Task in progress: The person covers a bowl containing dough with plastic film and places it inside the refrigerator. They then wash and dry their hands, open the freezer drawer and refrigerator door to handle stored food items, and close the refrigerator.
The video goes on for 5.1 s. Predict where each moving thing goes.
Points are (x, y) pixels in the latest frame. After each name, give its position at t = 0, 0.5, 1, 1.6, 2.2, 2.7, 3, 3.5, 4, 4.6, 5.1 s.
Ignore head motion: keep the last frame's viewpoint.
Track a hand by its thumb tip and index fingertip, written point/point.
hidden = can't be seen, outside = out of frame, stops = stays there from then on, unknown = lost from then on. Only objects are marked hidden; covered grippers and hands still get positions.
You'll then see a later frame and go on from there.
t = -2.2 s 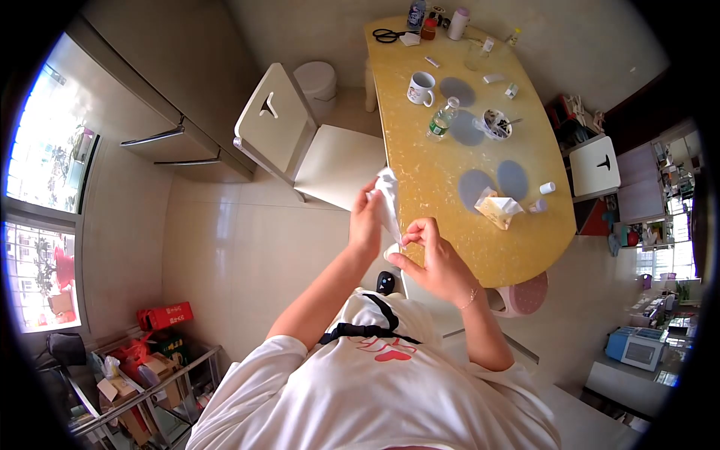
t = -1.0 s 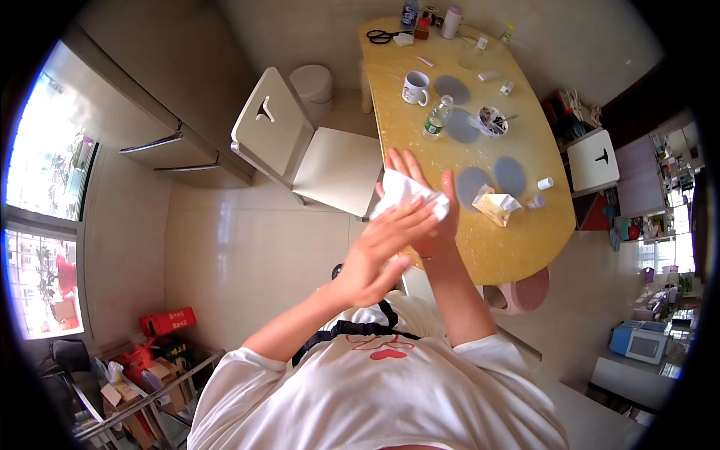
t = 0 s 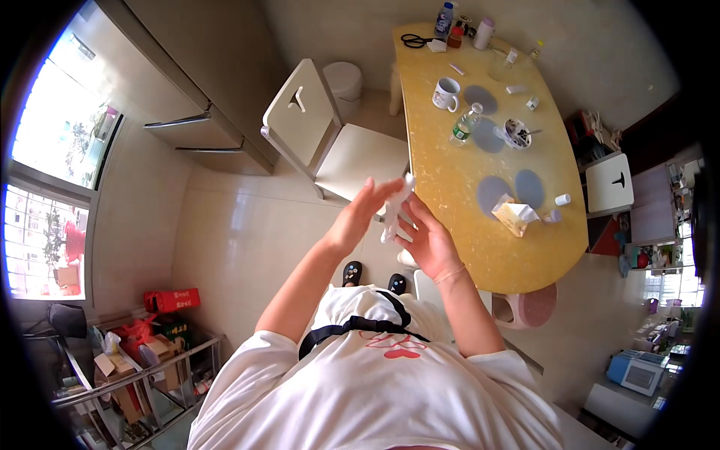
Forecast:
white paper tissue: (396, 208) (404, 189) (443, 207) (363, 216) (172, 239) (160, 272) (135, 247) (122, 233) (107, 228) (116, 218) (116, 217)
freezer drawer: (197, 134) (197, 134) (197, 134) (197, 134) (197, 134) (197, 134) (187, 136) (181, 138) (148, 146) (120, 158) (87, 166)
clear bag of white buns: hidden hidden hidden hidden hidden hidden hidden hidden (163, 133) (163, 133) (179, 150)
left hand: (373, 180)/(404, 185) (347, 179)/(405, 179) (363, 204)/(380, 215) (345, 232)/(354, 225) (173, 225)/(185, 212) (151, 271)/(152, 267) (127, 248)/(129, 243) (118, 232)/(122, 227) (104, 223)/(107, 222) (115, 216)/(117, 212) (113, 217)/(116, 214)
right hand: (417, 205)/(406, 196) (427, 204)/(411, 195) (461, 206)/(440, 201) (372, 224)/(358, 215) (165, 253)/(161, 240) (180, 165)/(178, 156) (186, 136)/(186, 121) (191, 126)/(197, 117) (166, 160)/(170, 155) (156, 183)/(162, 179) (178, 159)/(186, 159)

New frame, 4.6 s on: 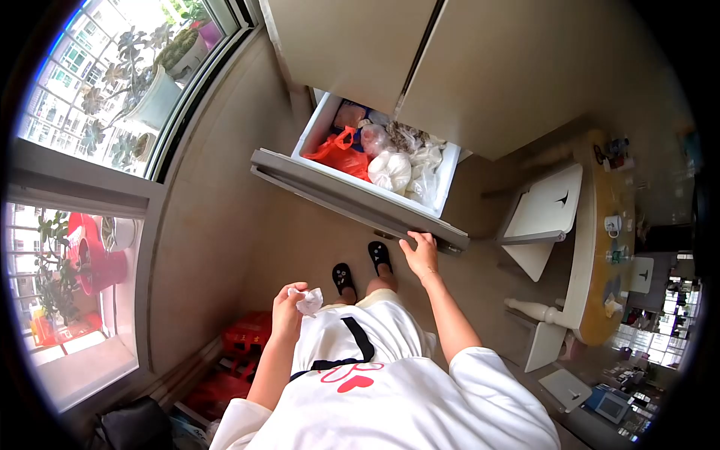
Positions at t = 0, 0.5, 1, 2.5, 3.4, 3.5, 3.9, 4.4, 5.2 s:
white paper tissue: (307, 300) (312, 301) (321, 313) (370, 223) hidden hidden hidden hidden hidden
clear bag of white buns: (390, 171) (386, 169) (394, 162) (400, 151) (395, 168) (390, 174) (391, 181) (388, 176) (385, 200)
left hand: (302, 295)/(305, 286) (304, 300)/(302, 289) (295, 283)/(312, 295) (343, 179)/(373, 156) (328, 181)/(368, 162) (342, 175)/(368, 160) (380, 199)/(361, 152) (378, 198)/(344, 151) (383, 219)/(356, 149)
right hand: (402, 241)/(411, 235) (378, 180)/(389, 184) (410, 153)/(406, 156) (476, 177)/(448, 154) (484, 178)/(453, 161) (477, 180)/(444, 164) (413, 178)/(410, 118) (413, 188)/(417, 150) (424, 221)/(454, 215)

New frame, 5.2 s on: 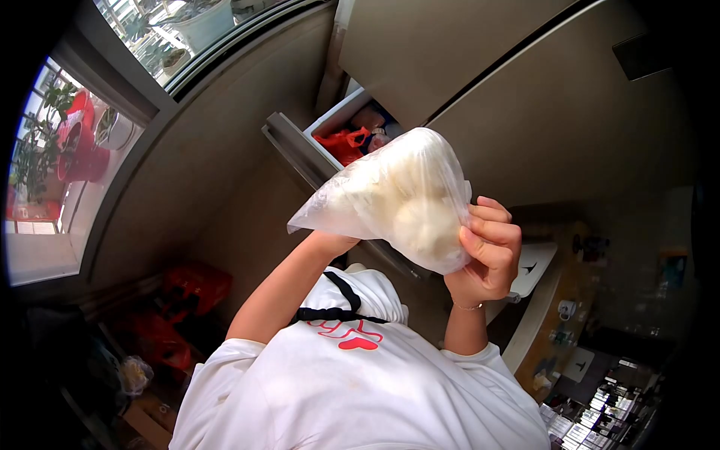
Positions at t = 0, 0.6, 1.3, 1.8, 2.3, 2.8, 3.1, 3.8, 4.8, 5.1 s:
white paper tissue: hidden hidden (330, 259) (310, 275) (317, 271) (314, 275) (315, 275) (311, 307) (311, 299) (312, 298)
clear bag of white buns: (403, 200) (329, 219) (394, 175) (393, 164) (388, 174) (388, 174) (387, 169) (388, 159) stops
red plastic bag: (343, 145) (343, 145) (343, 145) (343, 145) (343, 145) (343, 145) (343, 145) (343, 150) (357, 156) (347, 146)
left hand: (398, 215)/(393, 148) (319, 215)/(326, 207) (327, 217)/(333, 222) (298, 235)/(301, 240) (306, 229)/(308, 236) (303, 235)/(307, 242) (301, 243)/(307, 248) (287, 285)/(296, 285) (289, 279)/(297, 278) (291, 277)/(300, 277)
right hand: (434, 229)/(465, 231) (361, 247)/(385, 199) (415, 179)/(418, 175) (406, 167)/(413, 168) (398, 213)/(419, 197) (411, 204)/(421, 199) (397, 187)/(401, 179) (350, 158)/(350, 152) (374, 145)/(377, 144) (355, 166)/(352, 152)

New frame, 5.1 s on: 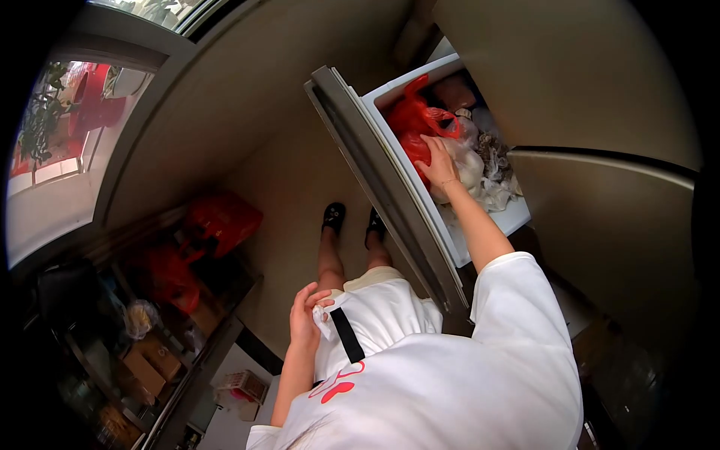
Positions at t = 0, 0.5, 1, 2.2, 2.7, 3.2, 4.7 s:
white paper tissue: (322, 316) (327, 318) (335, 294) (331, 285) (324, 284) (301, 249) (211, 372)
freezer drawer: (407, 180) (407, 180) (422, 184) (246, 277) stops
red plastic bag: (417, 129) (429, 141) (418, 121) stops
blue packet of frozen shrimp: (453, 93) (453, 93) (453, 93) (453, 93) (453, 94) (424, 189) (313, 373)
left hand: (303, 289)/(316, 284) (311, 289)/(322, 285) (329, 289)/(320, 266) (317, 278)/(323, 274) (310, 278)/(314, 273) (294, 224)/(313, 208) (203, 328)/(229, 305)
right hand: (422, 157)/(423, 138) (455, 154)/(457, 149) (407, 233)/(435, 206) (467, 101)/(463, 97) (458, 93)/(461, 99) (453, 203)/(442, 194) (409, 440)/(385, 369)

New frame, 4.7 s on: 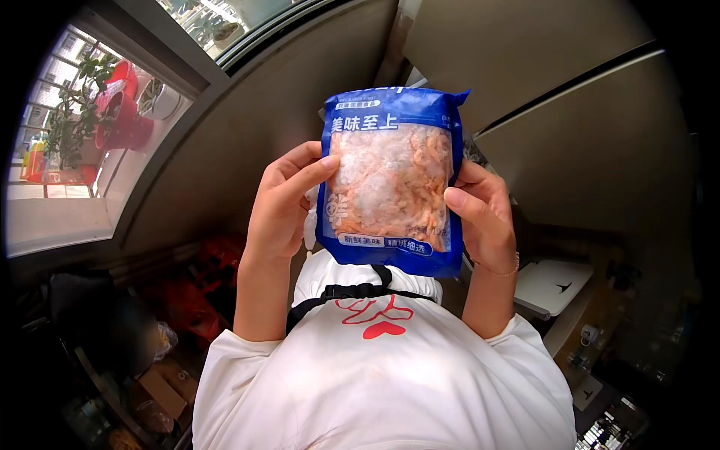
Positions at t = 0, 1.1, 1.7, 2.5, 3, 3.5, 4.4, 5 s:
white paper tissue: (309, 225) (321, 228) hidden hidden (341, 267) (332, 268) (345, 274) (339, 262)
blue packet of frozen shrimp: (390, 180) (391, 156) (433, 145) (439, 187) (427, 189) (414, 193) (422, 191) (445, 177)
left hand: (330, 159)/(341, 156) (368, 181)/(354, 152) (420, 212)/(420, 172) (375, 206)/(380, 198) (367, 217)/(376, 209) (353, 209)/(362, 201) (371, 221)/(377, 215) (363, 217)/(366, 213)
right hand: (453, 194)/(425, 160) (447, 163)/(450, 144) (427, 195)/(429, 152) (483, 199)/(454, 176) (468, 201)/(441, 185) (439, 210)/(437, 201) (449, 202)/(440, 194) (463, 188)/(462, 182)

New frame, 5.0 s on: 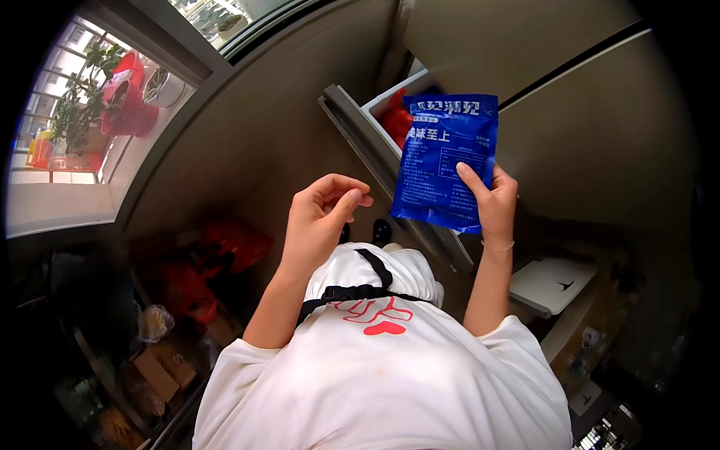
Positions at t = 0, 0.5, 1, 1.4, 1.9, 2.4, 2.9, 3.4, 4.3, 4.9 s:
white paper tissue: (336, 237) (332, 230) (347, 205) (341, 210) (341, 219) (396, 193) (380, 213) (374, 233) (419, 185) (386, 204)
freezer drawer: (380, 146) (380, 146) (417, 166) (421, 160) stops
blue packet of frozen shrimp: (447, 162) (440, 145) (440, 134) (440, 134) (440, 134) (440, 134) (440, 134) (440, 134) (440, 134) hidden
clear bag of beans: hidden (471, 151) (471, 151) (471, 151) (471, 151) (471, 151) (471, 151) (470, 149) (461, 150) (424, 154)
left hand: (361, 191)/(365, 188) (330, 233)/(333, 207) (343, 195)/(338, 194) (335, 198)/(330, 199) (334, 207)/(330, 208) (393, 187)/(387, 192) (378, 218)/(375, 217) (373, 236)/(371, 228) (443, 148)/(449, 137) (382, 136)/(403, 134)
right hand: (463, 168)/(462, 163) (419, 170)/(433, 150) (416, 207)/(436, 183) (427, 197)/(444, 177) (428, 193)/(444, 182) (472, 159)/(474, 160) (467, 163)/(467, 167) (470, 155)/(474, 163) (533, 135)/(511, 120) (463, 164)/(460, 114)

